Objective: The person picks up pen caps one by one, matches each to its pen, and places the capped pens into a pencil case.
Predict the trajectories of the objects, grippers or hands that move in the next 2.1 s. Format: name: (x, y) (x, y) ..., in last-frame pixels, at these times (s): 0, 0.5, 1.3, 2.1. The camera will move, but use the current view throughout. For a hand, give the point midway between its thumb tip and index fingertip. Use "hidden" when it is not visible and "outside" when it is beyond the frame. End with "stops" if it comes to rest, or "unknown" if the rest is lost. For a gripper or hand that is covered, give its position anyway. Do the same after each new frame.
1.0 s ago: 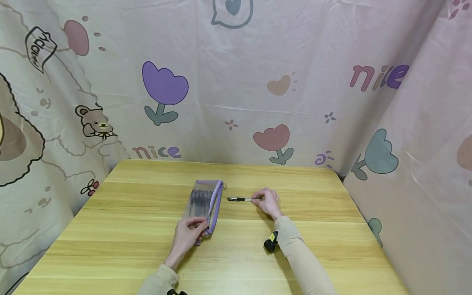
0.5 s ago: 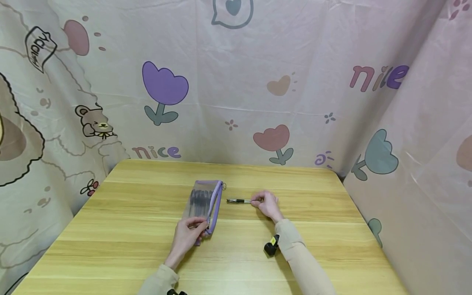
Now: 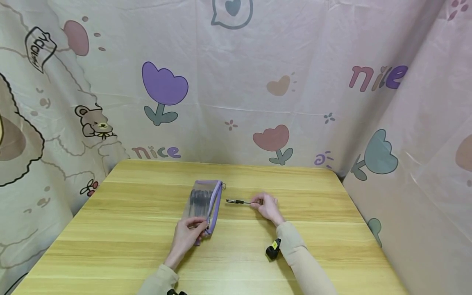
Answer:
right hand: (246, 206) (243, 208) (236, 211) unknown

